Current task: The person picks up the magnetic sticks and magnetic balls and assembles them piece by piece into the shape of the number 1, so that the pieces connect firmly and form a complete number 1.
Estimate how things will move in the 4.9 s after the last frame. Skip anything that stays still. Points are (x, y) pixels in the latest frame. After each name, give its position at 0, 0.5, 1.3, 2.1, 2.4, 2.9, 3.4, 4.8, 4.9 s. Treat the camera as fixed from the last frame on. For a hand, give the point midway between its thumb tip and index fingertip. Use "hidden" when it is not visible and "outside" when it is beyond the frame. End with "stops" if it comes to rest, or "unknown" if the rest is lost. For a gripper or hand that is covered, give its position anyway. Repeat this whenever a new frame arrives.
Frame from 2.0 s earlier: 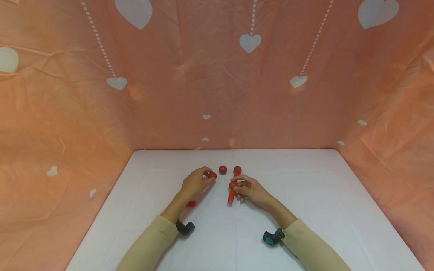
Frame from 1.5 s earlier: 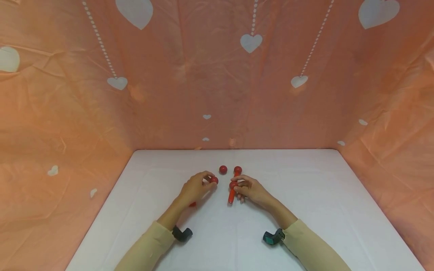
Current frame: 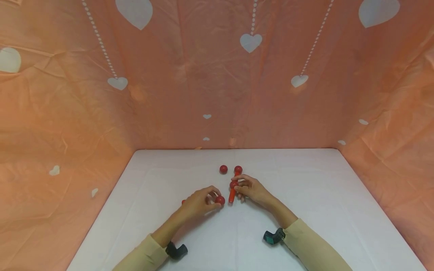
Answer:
red magnetic ball: (220, 200) (223, 205) (227, 205) stops
left hand: (218, 203) (220, 207) (224, 208) (226, 208) (226, 208) (225, 208) (223, 208) (195, 200) (194, 200)

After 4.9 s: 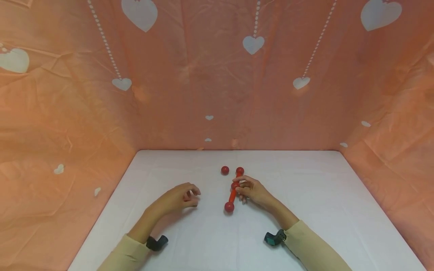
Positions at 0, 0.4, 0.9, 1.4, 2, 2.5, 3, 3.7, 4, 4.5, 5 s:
red magnetic stick: (190, 203) (190, 203) (191, 202) (192, 203) (198, 206) (204, 209) (210, 213) (217, 216) (221, 217) (223, 218) (225, 218)
left hand: (195, 200) (191, 202) (189, 204) (188, 205) (196, 209) (201, 213) (208, 217) (215, 221) (218, 223) (220, 224) (222, 224)

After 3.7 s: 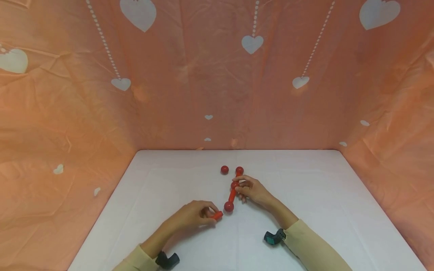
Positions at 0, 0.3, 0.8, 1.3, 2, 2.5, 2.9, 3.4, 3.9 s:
red magnetic stick: (217, 215) (220, 216) (223, 217) (225, 217) (225, 216) (225, 215) stops
left hand: (215, 220) (218, 222) (220, 223) (221, 223) (222, 222) stops

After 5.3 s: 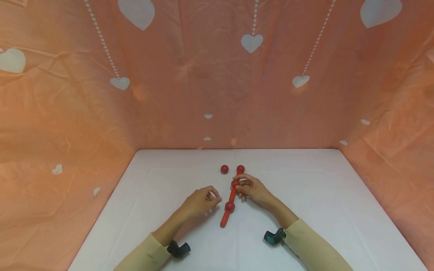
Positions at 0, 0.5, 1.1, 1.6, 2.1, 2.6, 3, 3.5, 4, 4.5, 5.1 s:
red magnetic ball: (224, 169) (224, 169) (224, 169) (224, 169) (224, 169) (224, 169) (223, 170) (221, 172) (220, 174) (216, 179) (214, 185)
left hand: (217, 201) (215, 187) (218, 176) (221, 171) (223, 170) (222, 170) (221, 171) (218, 173) (217, 175) (214, 180) (212, 187)

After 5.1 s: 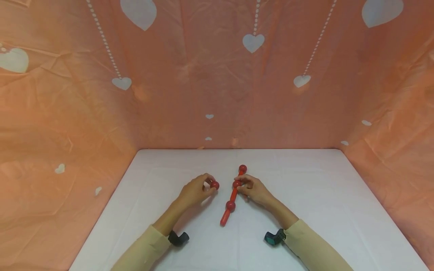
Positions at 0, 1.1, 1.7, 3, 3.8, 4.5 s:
red magnetic ball: (215, 185) (208, 198) (206, 207) (210, 221) (211, 224) (212, 226)
left hand: (213, 187) (206, 200) (204, 210) (208, 224) (210, 227) (210, 228)
right hand: (233, 185) (233, 185) (230, 185) (219, 209) stops

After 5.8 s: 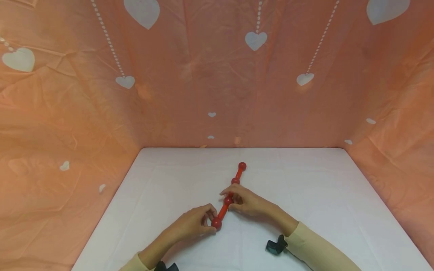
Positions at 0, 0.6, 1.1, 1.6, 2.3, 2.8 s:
red magnetic ball: (228, 201) (228, 201) (231, 201) (234, 197) (235, 192) (235, 192)
red magnetic stick: (222, 212) (223, 213) (227, 213) (232, 209) (235, 203) (235, 202)
red magnetic ball: (216, 224) (218, 225) (223, 225) (229, 221) (234, 215) (234, 214)
left hand: (214, 226) (215, 228) (219, 227) (227, 224) (231, 217) (231, 216)
right hand: (222, 202) (228, 198) (230, 202) (232, 198) (234, 193) (235, 192)

